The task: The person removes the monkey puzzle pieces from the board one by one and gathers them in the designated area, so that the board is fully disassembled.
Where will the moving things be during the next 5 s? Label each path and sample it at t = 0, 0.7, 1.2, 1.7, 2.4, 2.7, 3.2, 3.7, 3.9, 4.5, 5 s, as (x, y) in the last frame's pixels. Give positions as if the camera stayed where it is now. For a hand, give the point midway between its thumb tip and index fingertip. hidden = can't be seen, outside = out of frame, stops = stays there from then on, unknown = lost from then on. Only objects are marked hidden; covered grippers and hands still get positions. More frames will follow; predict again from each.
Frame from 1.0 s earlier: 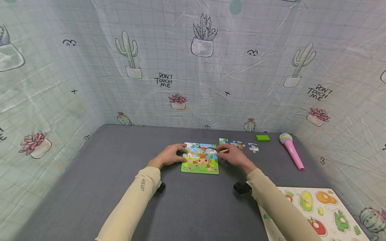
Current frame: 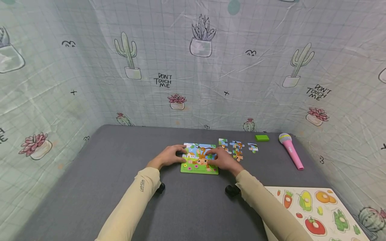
blue and green jigsaw edge piece: (210, 157) (211, 157) (211, 156) (209, 156) (223, 152) (232, 151) (248, 152) (255, 155) stops
right hand: (206, 160) (205, 161) (205, 160) (204, 159) (218, 153) (225, 153) (241, 152) (250, 156) stops

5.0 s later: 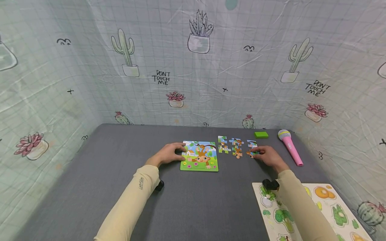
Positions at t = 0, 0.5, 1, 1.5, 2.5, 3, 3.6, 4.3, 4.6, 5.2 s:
green jigsaw corner piece with pink flower: (188, 163) (188, 163) (188, 163) (188, 163) (188, 162) (188, 162) (188, 162) (187, 162) (188, 161) (205, 154)
right hand: (251, 154) (231, 149) (197, 156) (190, 160) (186, 164) (186, 164) (185, 166) (185, 164) (185, 163) (203, 154)

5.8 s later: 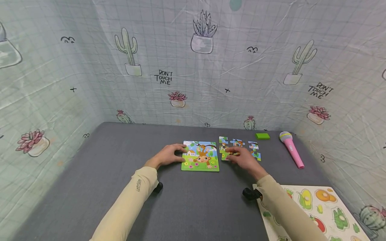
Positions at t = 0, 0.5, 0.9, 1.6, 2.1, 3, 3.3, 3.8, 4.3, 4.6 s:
right hand: (225, 154) (224, 160) (225, 161) (225, 162) (224, 159) (199, 158) (199, 159) (197, 158) (196, 161) (194, 164)

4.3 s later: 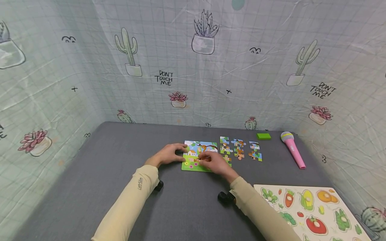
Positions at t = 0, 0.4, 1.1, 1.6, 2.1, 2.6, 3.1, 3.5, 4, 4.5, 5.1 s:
jigsaw piece with monkey face and grass: (199, 163) (199, 163) (200, 162) (200, 162) (200, 162) (200, 163) (203, 161) (218, 161) (240, 163) stops
right hand: (198, 161) (196, 164) (195, 164) (195, 164) (195, 163) (196, 164) (199, 160) (214, 159) (236, 161) (240, 163) (240, 165)

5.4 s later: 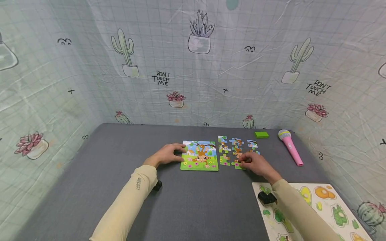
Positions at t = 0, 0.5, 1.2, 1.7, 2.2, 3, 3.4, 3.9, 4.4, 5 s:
green jigsaw corner piece with yellow flower: (211, 163) (211, 163) (211, 163) (211, 163) (210, 163) (211, 163) (211, 163) (210, 163) (211, 162) (225, 162)
right hand: (238, 164) (239, 166) (228, 157) (211, 157) (209, 162) (206, 166) (206, 167) (206, 166) (207, 164) (223, 163)

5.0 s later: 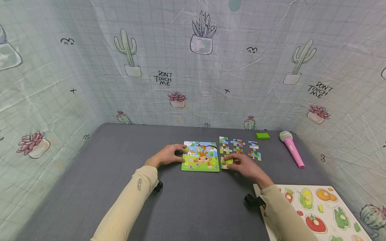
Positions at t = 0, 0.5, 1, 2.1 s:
green jigsaw corner piece with yellow flower: (227, 163) (244, 164) (260, 167) hidden
right hand: (225, 164) (242, 164) (257, 167) unknown

